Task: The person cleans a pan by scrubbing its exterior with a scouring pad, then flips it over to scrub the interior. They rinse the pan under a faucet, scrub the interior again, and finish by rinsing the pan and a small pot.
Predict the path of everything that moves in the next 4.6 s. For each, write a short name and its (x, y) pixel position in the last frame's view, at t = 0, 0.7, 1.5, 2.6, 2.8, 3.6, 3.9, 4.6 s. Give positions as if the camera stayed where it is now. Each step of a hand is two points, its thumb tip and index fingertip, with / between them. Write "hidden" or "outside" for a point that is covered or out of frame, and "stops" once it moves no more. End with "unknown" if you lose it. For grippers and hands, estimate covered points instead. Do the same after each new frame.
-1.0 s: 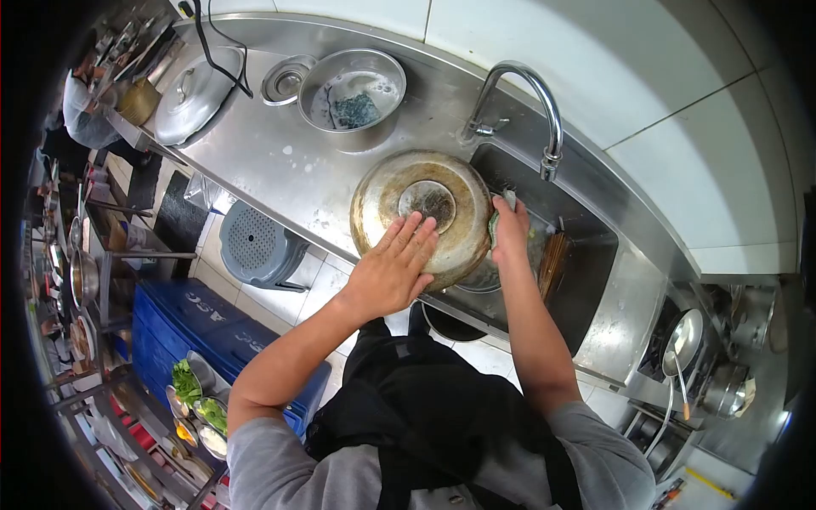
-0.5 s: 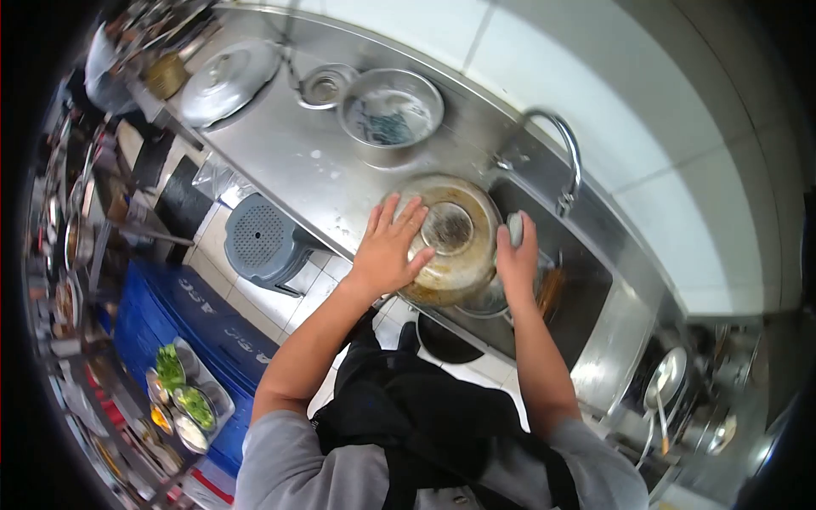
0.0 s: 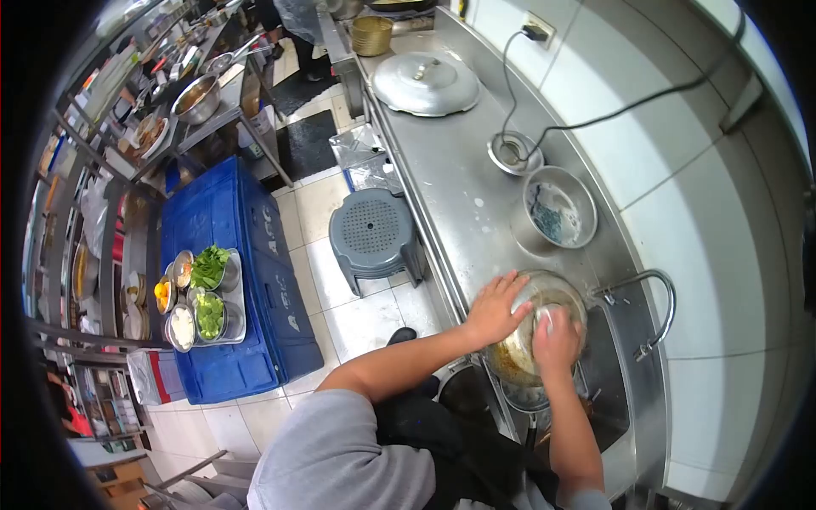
stained frying pan with black handle: (535, 326) (543, 327) (540, 358) (567, 364) (583, 346) (562, 374) (577, 356) (566, 362)
green and white scouring pad: (546, 320) (597, 319) (568, 333) hidden hidden hidden (537, 417) (547, 455)
left hand: (530, 306)/(524, 275) (539, 289)/(521, 298) (576, 293)/(570, 313) (582, 337)/(572, 343) (596, 314)/(590, 321) (582, 348)/(561, 356) (579, 323)/(563, 335) (584, 341)/(566, 343)
right hand: (553, 314)/(559, 310) (599, 316)/(606, 310) (560, 333)/(572, 325) (566, 371)/(555, 353) (558, 380)/(553, 367) (607, 354)/(599, 350) (552, 398)/(544, 397) (545, 435)/(544, 439)

